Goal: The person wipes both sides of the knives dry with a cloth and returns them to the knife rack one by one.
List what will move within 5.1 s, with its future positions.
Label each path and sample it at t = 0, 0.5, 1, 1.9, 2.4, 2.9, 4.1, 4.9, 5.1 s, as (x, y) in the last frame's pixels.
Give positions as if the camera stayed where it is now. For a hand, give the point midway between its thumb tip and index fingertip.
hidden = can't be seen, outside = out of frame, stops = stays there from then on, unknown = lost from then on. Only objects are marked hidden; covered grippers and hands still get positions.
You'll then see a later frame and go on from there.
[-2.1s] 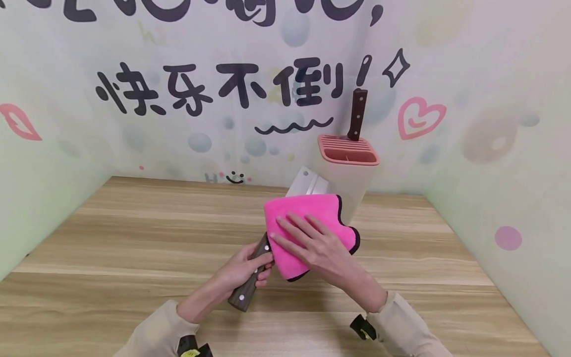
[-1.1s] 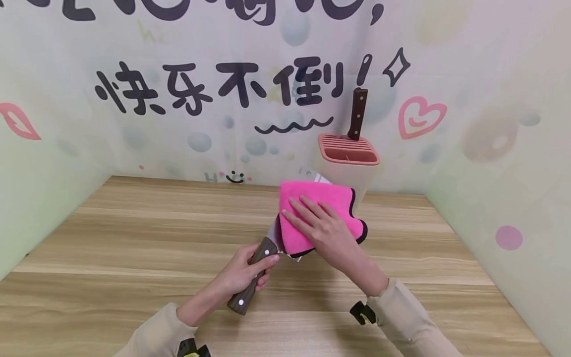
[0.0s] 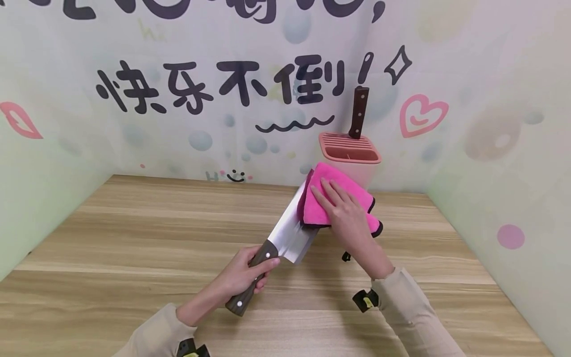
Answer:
steel cleaver with dark wooden handle: (284, 235) (279, 233) (272, 230) (268, 229) (272, 231) (277, 231) (280, 235) (276, 229) (273, 228)
pink cloth with black trim: (338, 200) (329, 210) (316, 226) (312, 232) (317, 224) (326, 214) (341, 205) (328, 219) (322, 225)
right hand: (318, 197) (305, 211) (291, 232) (288, 241) (294, 229) (305, 218) (322, 205) (304, 224) (299, 230)

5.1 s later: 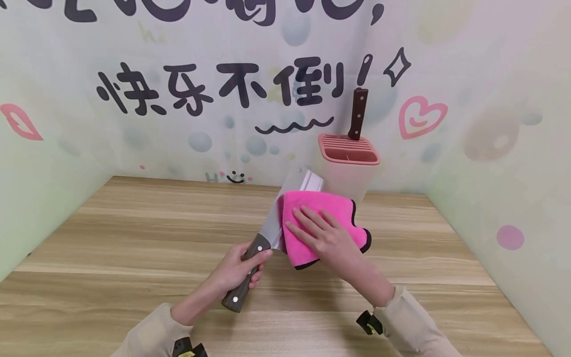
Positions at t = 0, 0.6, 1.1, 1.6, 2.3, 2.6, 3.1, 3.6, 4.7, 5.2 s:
pink cloth with black trim: (321, 226) (314, 235) (314, 236) (323, 221) (339, 205) (340, 205) (336, 211) (324, 225) (313, 243) (320, 237)
right hand: (298, 231) (293, 243) (293, 243) (301, 225) (320, 206) (321, 205) (313, 213) (301, 229) (291, 251) (299, 242)

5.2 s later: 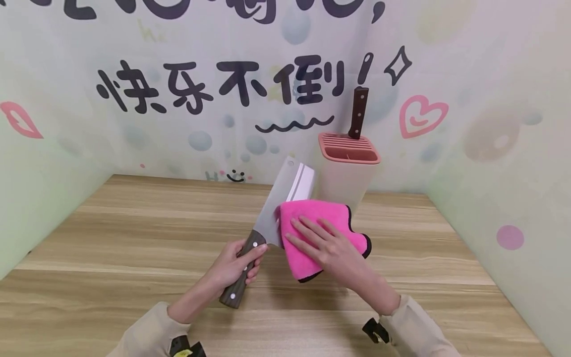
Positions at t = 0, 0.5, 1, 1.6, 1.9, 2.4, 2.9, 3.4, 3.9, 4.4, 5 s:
steel cleaver with dark wooden handle: (267, 224) (270, 226) (274, 229) (278, 231) (278, 232) (275, 230) (269, 229) (266, 230) (270, 230) (276, 231) (278, 234)
pink cloth with black trim: (320, 236) (332, 220) (340, 210) (345, 205) (344, 207) (329, 219) (316, 236) (311, 243) (316, 234) (328, 217) (339, 207)
left hand: (263, 252) (264, 255) (266, 258) (268, 261) (268, 261) (267, 259) (266, 257) (265, 256) (266, 259) (268, 260) (267, 264)
right hand: (299, 241) (309, 225) (320, 211) (326, 203) (322, 205) (305, 222) (291, 241) (286, 248) (293, 239) (307, 221) (318, 207)

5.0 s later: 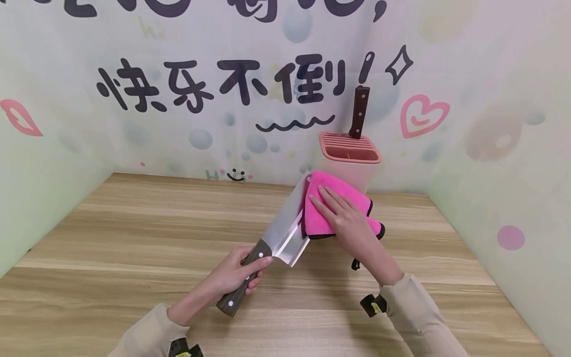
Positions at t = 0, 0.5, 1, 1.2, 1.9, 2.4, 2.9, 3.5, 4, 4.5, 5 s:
steel cleaver with dark wooden handle: (278, 233) (278, 235) (278, 235) (278, 234) (269, 233) (265, 233) (264, 233) (266, 235) (272, 237) (280, 238) (280, 238)
pink cloth with black trim: (339, 206) (341, 206) (338, 209) (332, 212) (316, 234) (308, 244) (307, 243) (306, 241) (315, 226) (330, 211) (338, 205)
right hand: (319, 207) (319, 205) (315, 209) (309, 214) (291, 240) (284, 252) (284, 250) (285, 248) (291, 231) (308, 212) (320, 205)

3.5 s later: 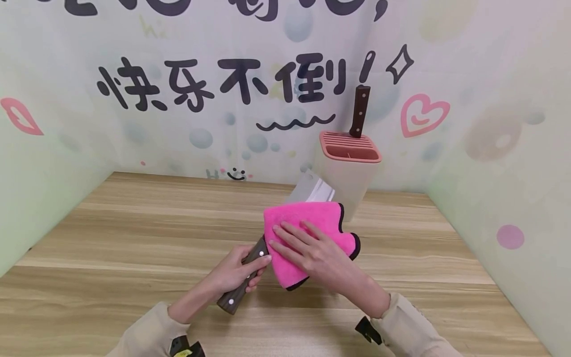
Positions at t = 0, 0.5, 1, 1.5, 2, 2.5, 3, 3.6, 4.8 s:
steel cleaver with dark wooden handle: (267, 234) (273, 236) (281, 237) (281, 237) (280, 238) (275, 237) (270, 233) (268, 233) (276, 233)
pink cloth with black trim: (307, 240) (316, 225) (331, 210) (338, 205) (334, 211) (322, 222) (311, 233) (309, 236) (325, 218)
right hand: (285, 247) (292, 230) (308, 211) (320, 204) (312, 210) (296, 224) (285, 237) (285, 242) (302, 225)

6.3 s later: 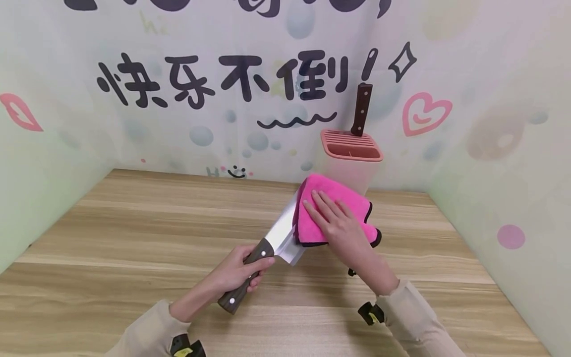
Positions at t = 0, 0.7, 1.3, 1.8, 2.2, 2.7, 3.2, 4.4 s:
steel cleaver with dark wooden handle: (280, 233) (271, 232) (268, 232) (270, 231) (275, 231) stops
pink cloth with black trim: (335, 211) (315, 229) (310, 239) (314, 235) (323, 225) (336, 212) (343, 206) (326, 226)
right hand: (313, 214) (290, 234) (286, 245) (289, 241) (299, 231) (314, 216) (324, 207) (302, 229)

